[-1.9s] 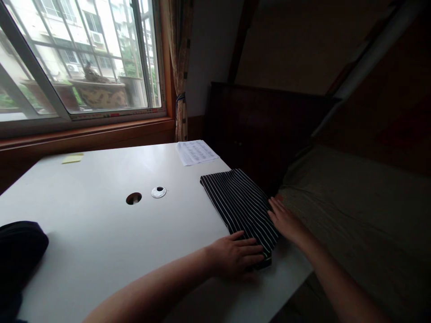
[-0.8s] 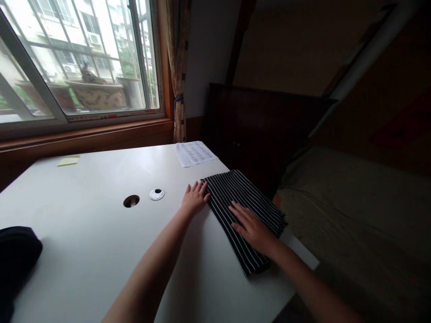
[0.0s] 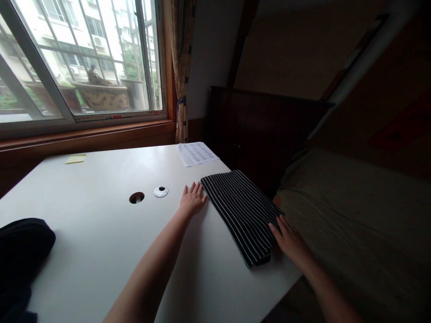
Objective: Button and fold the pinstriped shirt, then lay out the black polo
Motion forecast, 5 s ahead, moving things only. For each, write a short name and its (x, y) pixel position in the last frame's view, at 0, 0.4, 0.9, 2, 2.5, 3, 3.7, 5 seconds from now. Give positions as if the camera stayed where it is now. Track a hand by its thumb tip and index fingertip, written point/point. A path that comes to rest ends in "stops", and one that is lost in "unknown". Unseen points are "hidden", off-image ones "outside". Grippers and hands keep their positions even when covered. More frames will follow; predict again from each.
black polo shirt: (23, 247) (23, 247) (23, 247) hidden outside outside (152, 290) outside
left hand: (207, 196)/(204, 185) (193, 215)/(191, 200) (163, 261)/(165, 234) unknown
right hand: (272, 227)/(272, 211) (237, 227)/(240, 207) (241, 262)/(246, 236) (208, 271)/(199, 249) (196, 269)/(182, 255) (150, 278)/(107, 287) (203, 227)/(202, 221) (190, 264)/(178, 269)

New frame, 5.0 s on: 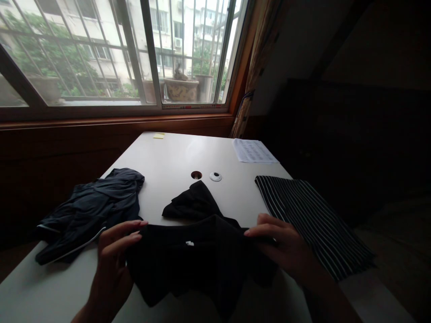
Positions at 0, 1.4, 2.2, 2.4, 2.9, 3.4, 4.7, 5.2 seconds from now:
black polo shirt: (202, 256) (221, 220) (204, 198) (206, 199) (201, 211) (201, 214) (197, 238) (198, 240)
left hand: (138, 253)/(139, 236) (134, 137)/(128, 117) (192, 244)/(198, 231) (207, 238)/(209, 217) (192, 272)/(203, 245) (183, 274)/(198, 263) unknown
right hand: (254, 238)/(244, 236) (285, 162)/(281, 155) (240, 259)/(233, 233) (220, 257)/(215, 251) (231, 241)/(225, 229) (224, 246)/(213, 242) (279, 252)/(274, 262) (292, 281)/(283, 269)

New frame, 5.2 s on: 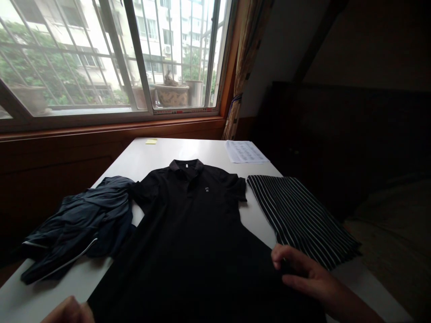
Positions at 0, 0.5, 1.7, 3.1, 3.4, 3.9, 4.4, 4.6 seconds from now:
black polo shirt: (192, 244) (193, 244) (198, 233) (197, 239) (195, 240) (195, 235) (194, 232) (194, 230)
right hand: (282, 276)/(274, 265) (268, 243)/(266, 247) (249, 190)/(241, 183) (227, 232)/(223, 222) (211, 199)/(208, 191) (201, 191)/(201, 181) (196, 199)/(194, 192) (196, 198)/(193, 190)

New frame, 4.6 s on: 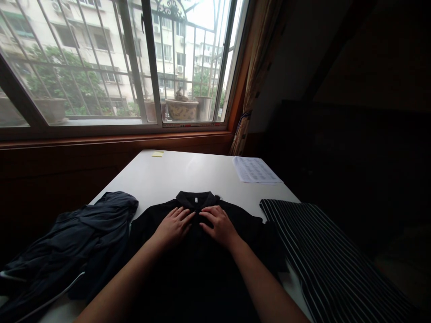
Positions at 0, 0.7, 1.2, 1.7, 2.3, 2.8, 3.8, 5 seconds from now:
black polo shirt: (197, 265) (196, 264) (195, 268) (195, 272) (195, 272) (194, 271) (194, 274) (189, 274)
navy garment with white piping: (70, 251) (70, 251) (70, 251) (75, 252) (80, 233) (74, 231) stops
left hand: (190, 225)/(197, 214) (187, 219)/(187, 209) (172, 216)/(174, 204) (110, 237)/(106, 216) (102, 222)/(107, 202) (142, 227)/(138, 209) (86, 258)/(97, 235) (172, 213)/(171, 199)

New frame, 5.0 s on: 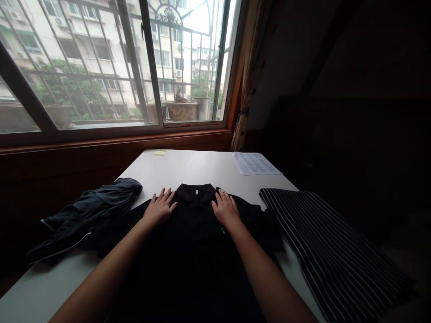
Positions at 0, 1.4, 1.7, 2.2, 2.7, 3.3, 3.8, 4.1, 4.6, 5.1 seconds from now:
black polo shirt: (194, 258) (193, 270) (196, 267) (196, 264) (195, 263) (197, 263) (199, 266) (197, 265) (196, 261) (197, 256)
left hand: (176, 204)/(175, 192) (232, 226)/(233, 214) (248, 225)/(242, 208) (246, 212)/(240, 199) (239, 206)/(236, 195) (225, 200)/(235, 193) (195, 214)/(197, 211) (185, 208)/(184, 199) (183, 204)/(181, 195) (186, 197)/(183, 189)
right hand: (213, 202)/(215, 193) (270, 218)/(269, 215) (277, 212)/(275, 206) (277, 212)/(272, 209) (258, 242)/(264, 224) (235, 212)/(238, 200) (240, 210)/(242, 199) (211, 205)/(215, 196) (216, 202)/(219, 193) (214, 196)/(219, 188)

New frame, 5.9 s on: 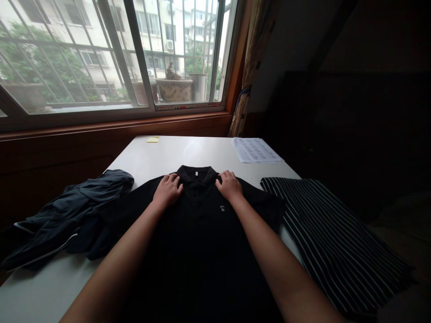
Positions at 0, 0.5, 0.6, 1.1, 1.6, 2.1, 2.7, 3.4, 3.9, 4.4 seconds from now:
black polo shirt: (197, 244) (198, 243) (198, 243) (199, 234) (199, 229) (197, 229) (195, 233) (196, 245) (197, 256) (198, 266)
right hand: (217, 180)/(219, 176) (218, 179)/(219, 173) (218, 178)/(219, 172) (215, 171)/(218, 165) (214, 168)/(217, 163) (213, 173)/(216, 165) (200, 177)/(208, 170) (221, 190)/(225, 180) (217, 210)/(219, 195) (220, 219)/(222, 202)

